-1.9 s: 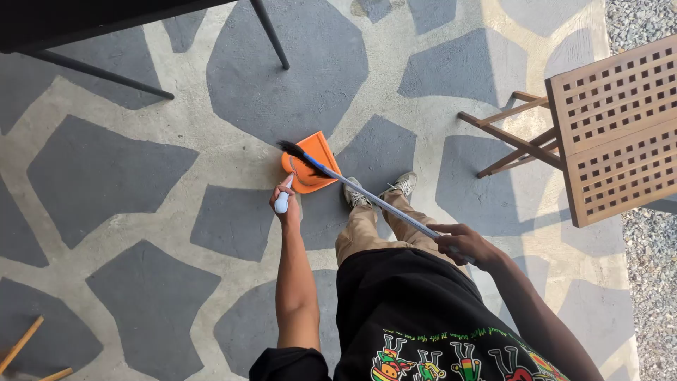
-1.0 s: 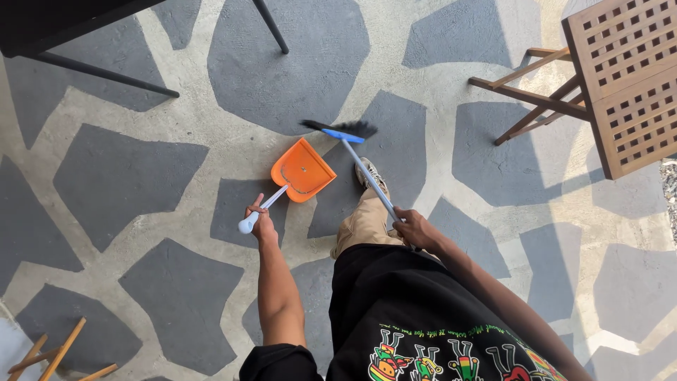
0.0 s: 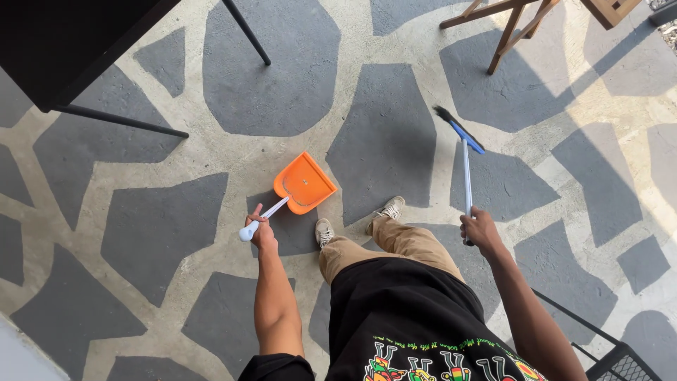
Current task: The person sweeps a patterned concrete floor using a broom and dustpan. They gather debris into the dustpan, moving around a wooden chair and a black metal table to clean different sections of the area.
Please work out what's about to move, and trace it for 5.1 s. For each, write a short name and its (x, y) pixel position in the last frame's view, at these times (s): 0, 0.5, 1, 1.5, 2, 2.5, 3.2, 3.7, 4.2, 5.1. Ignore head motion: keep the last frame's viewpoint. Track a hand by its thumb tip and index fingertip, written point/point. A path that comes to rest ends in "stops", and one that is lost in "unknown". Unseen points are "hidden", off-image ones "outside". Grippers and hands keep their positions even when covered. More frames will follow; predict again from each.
orange long-handled dustpan: (304, 185) (273, 204) (263, 213) (251, 219) (234, 213) (203, 228) (193, 197) (190, 161) (181, 154) (130, 194)
blue broom with black bristles: (464, 142) (275, 198) (360, 189) (255, 214) (263, 160) (212, 217) (246, 130) (309, 29) (222, 72) (243, 61)
left hand: (267, 217)/(262, 223) (260, 223)/(263, 224) (225, 242)/(220, 247) (232, 233)/(228, 240) (205, 254)/(197, 248) (190, 248)/(191, 249) (167, 237)/(161, 241) (147, 205)/(138, 207) (149, 207)/(142, 212) (108, 237)/(101, 242)
right hand: (463, 218)/(462, 215) (354, 274)/(357, 262) (390, 281)/(397, 271) (316, 296)/(321, 284) (321, 260)/(330, 243) (276, 262)/(282, 252) (302, 213)/(313, 199) (315, 118)/(322, 118) (234, 174)/(244, 158) (256, 137)/(262, 138)

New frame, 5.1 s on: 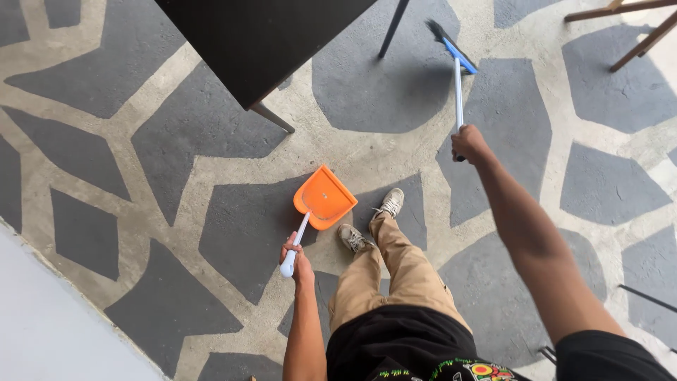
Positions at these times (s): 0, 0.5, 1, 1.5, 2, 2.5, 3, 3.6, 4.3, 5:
orange long-handled dustpan: (323, 199) (322, 205) (309, 219) (287, 244) (284, 255) (288, 278) (237, 283) (181, 273) (185, 274) (194, 268)
blue broom with black bristles: (457, 60) (357, 183) (375, 158) (350, 214) (313, 238) (478, 269) (406, 306) (274, 180) (202, 242) (184, 269)
left hand: (301, 244)/(301, 250) (297, 242)/(297, 248) (278, 266)/(275, 273) (264, 280)/(262, 288) (256, 295)/(253, 304) (256, 292)/(253, 299) (201, 323)/(197, 334) (171, 304)/(168, 311) (174, 301)/(171, 308) (181, 298)/(178, 305)
right hand: (454, 142)/(457, 142) (400, 259)/(398, 251) (477, 240)/(474, 225) (405, 266)/(404, 261) (426, 335)/(422, 312) (472, 353)/(475, 340) outside/(434, 379) (311, 261)/(310, 254) (268, 329)/(276, 304) (266, 323)/(267, 304)

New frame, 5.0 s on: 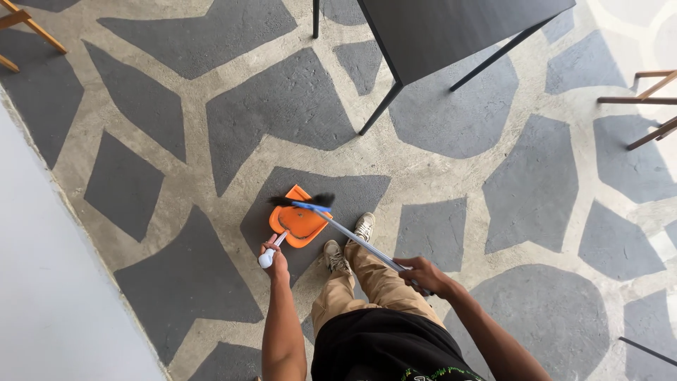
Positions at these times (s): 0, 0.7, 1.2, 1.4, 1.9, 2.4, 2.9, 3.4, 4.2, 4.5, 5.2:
orange long-handled dustpan: (297, 221) (289, 234) (275, 245) (275, 247) (255, 272) (245, 277) (211, 242) (204, 187) (187, 193) (176, 209) (128, 248)
blue broom with black bristles: (316, 211) (429, 180) (301, 241) (329, 217) (363, 218) (239, 258) (309, 159) (318, 124) (217, 98) (250, 130) (146, 172)
left hand: (276, 249)/(277, 253) (272, 260)/(273, 256) (266, 261)/(270, 261) (258, 278)/(260, 275) (242, 303)/(236, 294) (233, 309)/(227, 305) (195, 281)/(191, 289) (180, 228)/(176, 229) (149, 243)/(142, 247) (160, 252)/(154, 254) (115, 311)/(106, 318)
right hand: (400, 272)/(392, 259) (440, 236)/(443, 231) (419, 312)/(413, 298) (447, 304)/(442, 288) (391, 279)/(391, 281) (355, 320)/(355, 300) (374, 233)/(380, 221) (323, 200)/(330, 199) (283, 171)/(288, 163) (287, 198)/(285, 197) (232, 224)/(241, 212)

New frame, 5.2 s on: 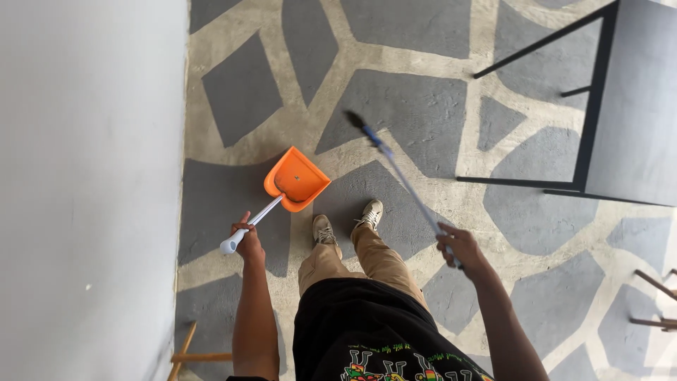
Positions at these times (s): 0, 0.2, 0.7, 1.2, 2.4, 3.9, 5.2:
orange long-handled dustpan: (295, 181) (273, 194) (249, 223) (214, 235) (179, 273) (217, 265) (258, 247)
blue broom with black bristles: (379, 143) (404, 143) (258, 221) (259, 142) (142, 168) (224, 241) (291, 219)
left hand: (254, 226)/(251, 230) (243, 245)/(240, 250) (235, 244)/(233, 251) (212, 274)/(212, 279) (201, 291)/(197, 289) (230, 279)/(226, 273) (230, 280)/(223, 281)
right hand: (438, 236)/(436, 226) (416, 209)/(414, 207) (358, 282)/(355, 272) (332, 208)/(333, 193) (240, 189)/(233, 173) (370, 257)/(359, 242) (384, 281)/(371, 268)

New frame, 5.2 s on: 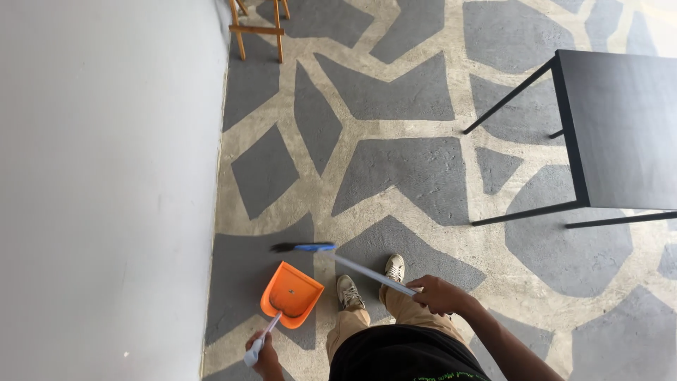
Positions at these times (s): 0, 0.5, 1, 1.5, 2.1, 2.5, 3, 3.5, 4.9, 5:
orange long-handled dustpan: (291, 295) (307, 299) (325, 304) (336, 265) (355, 320) (371, 380) outside outside outside outside
blue broom with black bristles: (322, 250) (402, 201) (356, 267) (392, 191) (420, 187) (356, 228) (369, 373) (332, 262) (402, 232) (409, 235)
right hand: (417, 297)/(402, 290) (404, 271)/(408, 269) (420, 294)/(421, 300) (466, 236)/(459, 228) (497, 223)/(494, 210) (438, 257)/(429, 244) (468, 358)/(459, 349) (460, 290)/(447, 276) (460, 267)/(461, 261) (457, 280)/(456, 273)

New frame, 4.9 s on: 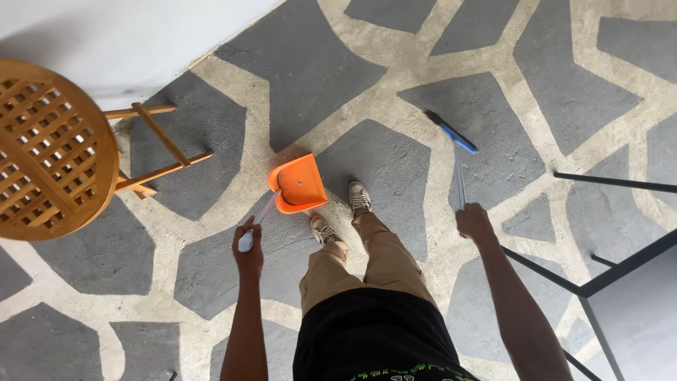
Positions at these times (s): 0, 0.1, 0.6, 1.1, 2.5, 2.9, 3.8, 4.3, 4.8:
orange long-handled dustpan: (297, 185) (295, 188) (281, 209) (279, 214) (216, 263) (212, 242) (206, 175) (223, 169) (224, 172)
blue broom with black bristles: (456, 141) (454, 152) (302, 205) (445, 188) (232, 114) (191, 275) (193, 86) (145, 61) (226, 105)
left hand: (258, 224)/(256, 226) (259, 224)/(257, 226) (251, 223)/(249, 221) (244, 239)/(246, 233) (222, 299)/(231, 301) (212, 296)/(225, 296) (195, 232)/(209, 233) (209, 236)/(221, 241) (212, 244)/(222, 247)
right hand: (457, 212)/(460, 211) (439, 218)/(442, 216) (412, 283)/(410, 270) (439, 254)/(442, 255) (316, 173)/(318, 167) (289, 251)/(297, 252) (279, 164)/(274, 145) (270, 132)/(253, 118) (345, 154)/(331, 142)

